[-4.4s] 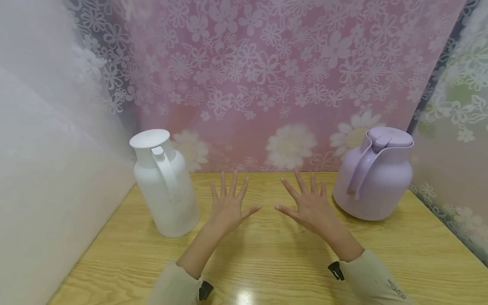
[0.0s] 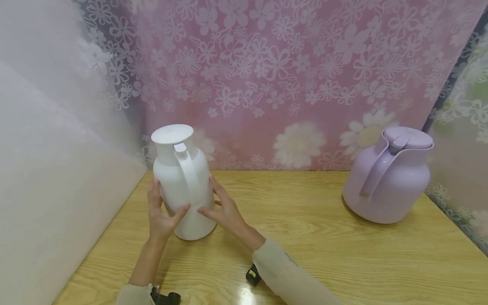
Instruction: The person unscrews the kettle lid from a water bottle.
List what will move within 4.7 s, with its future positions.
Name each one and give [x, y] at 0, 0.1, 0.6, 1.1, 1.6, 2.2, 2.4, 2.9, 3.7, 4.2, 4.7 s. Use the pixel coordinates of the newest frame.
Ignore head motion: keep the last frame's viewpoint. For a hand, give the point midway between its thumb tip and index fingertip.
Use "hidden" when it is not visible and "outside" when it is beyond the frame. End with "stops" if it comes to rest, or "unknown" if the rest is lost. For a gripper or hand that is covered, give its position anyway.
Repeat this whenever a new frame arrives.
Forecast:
white thermos kettle: [184, 186] [185, 186] [193, 188] [200, 191] [208, 195] [217, 202] [219, 204] [221, 207] stops
white kettle lid: [172, 135] [174, 135] [183, 136] [191, 137] [201, 139] [212, 145] [214, 147] [217, 152] [215, 156] stops
left hand: [177, 192] [178, 192] [186, 194] [192, 197] [198, 199] [206, 204] [207, 205] [207, 209] [207, 214] [207, 214] [206, 210]
right hand: [211, 192] [212, 192] [220, 195] [226, 199] [233, 204] [241, 213] [242, 216] [243, 222] [242, 226] stops

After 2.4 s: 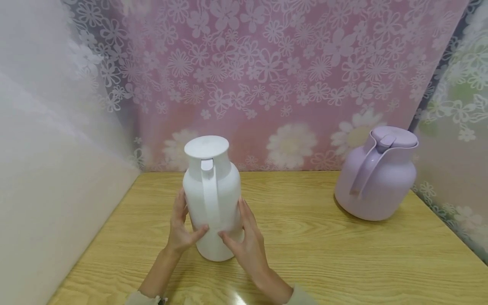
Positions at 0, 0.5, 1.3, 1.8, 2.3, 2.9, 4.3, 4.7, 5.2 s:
white kettle lid: [207, 147] [209, 152] [208, 157] stops
left hand: [201, 205] [201, 209] [200, 215] [201, 214] [199, 210] [191, 203] [204, 167] [221, 168] [220, 170]
right hand: [236, 215] [237, 222] [236, 225] [236, 225] [237, 226] [226, 215] [207, 212] stops

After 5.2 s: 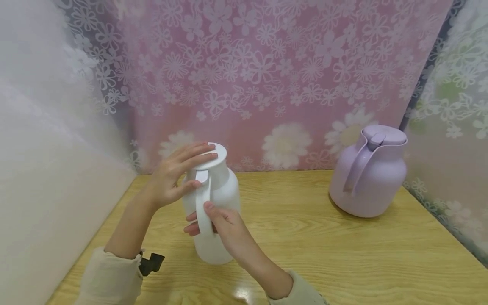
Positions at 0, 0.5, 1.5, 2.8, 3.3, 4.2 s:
left hand: [215, 169] [213, 169] [218, 168] [234, 162] [222, 157] [209, 160]

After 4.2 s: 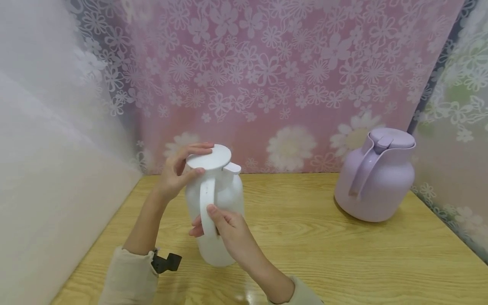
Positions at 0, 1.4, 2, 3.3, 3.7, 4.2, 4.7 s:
left hand: [213, 161] [211, 157] [214, 157] [214, 160] [212, 159] [217, 161] [224, 161]

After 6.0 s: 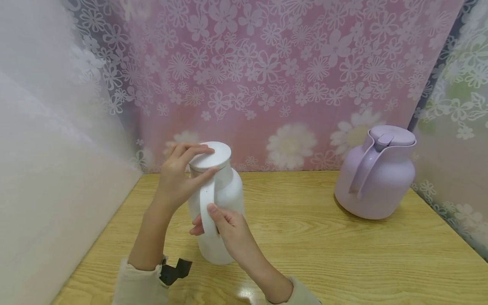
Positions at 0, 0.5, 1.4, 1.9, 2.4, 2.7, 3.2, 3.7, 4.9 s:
left hand: [220, 162] [209, 163] [212, 164] [198, 161] [201, 162] [202, 162] [206, 165] [214, 166] [214, 155]

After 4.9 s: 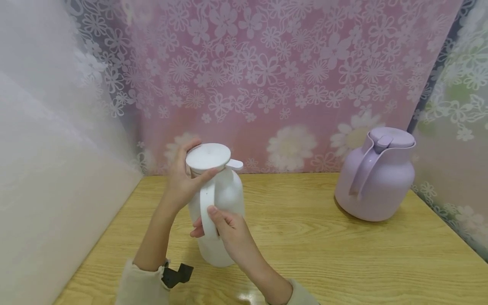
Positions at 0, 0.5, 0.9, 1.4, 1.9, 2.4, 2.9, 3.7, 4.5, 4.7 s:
white kettle lid: [209, 158] [209, 157] [206, 152] [186, 142] [166, 146] [152, 157] [145, 168] [151, 193] [155, 208] [156, 211]
left hand: [214, 155] [214, 156] [211, 151] [192, 140] [171, 142] [156, 154] [149, 166] [156, 192] [160, 206] [161, 208]

